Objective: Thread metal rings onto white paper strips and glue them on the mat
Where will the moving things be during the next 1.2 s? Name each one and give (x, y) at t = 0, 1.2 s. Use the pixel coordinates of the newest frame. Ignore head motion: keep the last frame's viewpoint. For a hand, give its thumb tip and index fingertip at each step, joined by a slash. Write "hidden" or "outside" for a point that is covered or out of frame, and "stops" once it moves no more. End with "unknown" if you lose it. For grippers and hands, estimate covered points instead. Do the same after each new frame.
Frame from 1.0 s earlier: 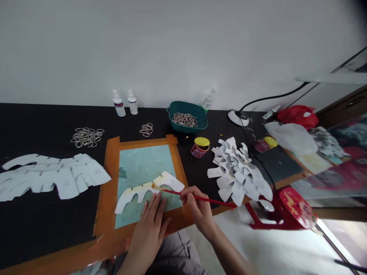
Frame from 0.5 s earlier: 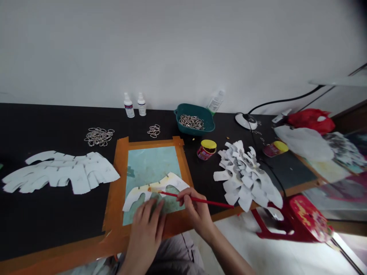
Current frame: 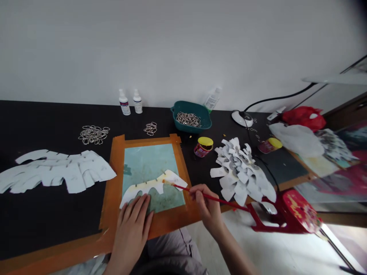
red paintbrush: (205, 196) (168, 202)
right hand: (196, 190)/(190, 194) (158, 199)/(152, 204)

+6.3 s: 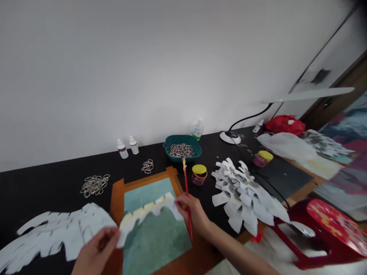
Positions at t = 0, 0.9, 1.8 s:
white notched paper strip: (149, 208) (147, 188) (148, 188)
red paintbrush: (188, 199) (168, 186) (164, 193)
left hand: (120, 230)/(118, 234) (146, 198)/(147, 193) unknown
right hand: (177, 204)/(174, 205) (166, 195)/(160, 194) (163, 205)/(156, 203)

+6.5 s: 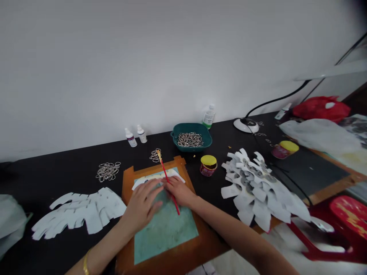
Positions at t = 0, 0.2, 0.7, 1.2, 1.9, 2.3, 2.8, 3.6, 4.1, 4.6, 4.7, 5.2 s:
red paintbrush: (168, 182) (167, 186) (168, 187) (179, 178) (180, 177) (183, 174) (180, 175) (178, 177) (178, 177) (178, 177) (178, 177) (169, 184)
left hand: (157, 197)/(159, 188) (153, 193)/(153, 183) (156, 202)/(154, 185) (156, 159)/(156, 162) (166, 165)/(167, 169) (166, 164)/(166, 166) (167, 166)/(166, 169) (169, 165)/(168, 168) (168, 166)/(169, 169) (169, 170)/(169, 171) (169, 169)/(169, 172) (155, 157)/(155, 159)
right hand: (166, 193)/(161, 190) (163, 196)/(160, 192) (163, 197)/(162, 194) (173, 185)/(169, 183) (175, 183)/(171, 180) (175, 182)/(172, 179) (176, 183)/(171, 182) (175, 184)/(171, 183) (175, 184)/(171, 183) (175, 184)/(171, 184) (174, 184)/(170, 184) (166, 193)/(163, 190)

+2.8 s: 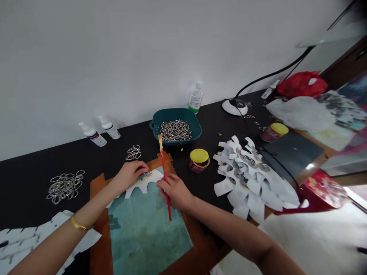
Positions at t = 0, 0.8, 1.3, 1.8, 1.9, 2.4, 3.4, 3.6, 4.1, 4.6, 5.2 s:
red paintbrush: (166, 178) (164, 180) (164, 180) (164, 180) (164, 180) (153, 191) stops
oval metal ring: hidden hidden hidden hidden hidden (130, 158) (134, 173) (137, 178) (140, 178) stops
left hand: (148, 169)/(148, 172) (151, 167)/(151, 170) (150, 169)/(152, 170) (152, 172)/(152, 174) (152, 172)/(152, 174) (131, 159)/(132, 161) (136, 170)/(137, 170) (141, 174)/(141, 175) (144, 174)/(145, 174) (141, 179)/(141, 177) (129, 159)/(131, 159)
right hand: (162, 189)/(156, 188) (161, 189)/(156, 190) (161, 190)/(155, 190) (161, 190)/(155, 190) (160, 190)/(155, 190) (150, 203)/(146, 200) stops

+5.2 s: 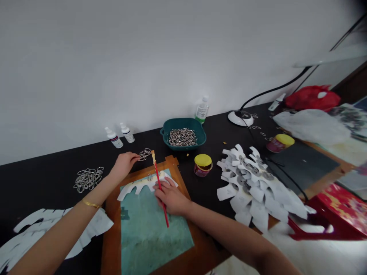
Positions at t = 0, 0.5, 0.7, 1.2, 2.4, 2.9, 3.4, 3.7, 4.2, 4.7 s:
red paintbrush: (161, 189) (161, 189) (162, 190) (162, 189) (145, 194) stops
oval metal ring: (140, 157) (141, 156) (140, 155) (96, 172) (138, 178) (138, 179) (139, 179) (138, 178) (140, 181) (141, 181)
left hand: (141, 160)/(143, 160) (143, 156)/(139, 158) (138, 155)/(137, 156) (96, 172)/(97, 173) (140, 177)/(140, 178) (140, 178)/(140, 180) (139, 177)/(140, 179) (138, 175)/(141, 175) (141, 181)/(143, 181) (141, 182)/(142, 181)
right hand: (158, 201)/(154, 197) (158, 200)/(154, 198) (159, 200)/(154, 198) (159, 198)/(154, 199) (142, 205)/(137, 200) stops

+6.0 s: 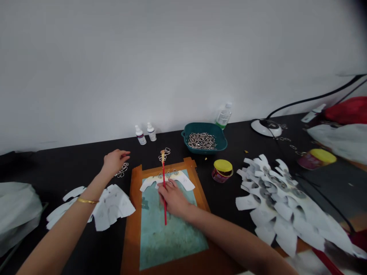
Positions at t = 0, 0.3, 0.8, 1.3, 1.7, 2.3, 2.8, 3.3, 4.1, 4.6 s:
oval metal ring: hidden hidden (124, 162) (129, 158) (144, 163) (150, 170) (151, 173) (152, 176) stops
left hand: (130, 157)/(130, 154) (127, 162)/(127, 162) (124, 161)/(126, 164) (134, 160)/(131, 163) (148, 161)/(140, 166) (153, 171)/(152, 171) (155, 170)/(155, 172) (156, 174)/(155, 174) (155, 178)/(156, 175) (153, 170)/(153, 173)

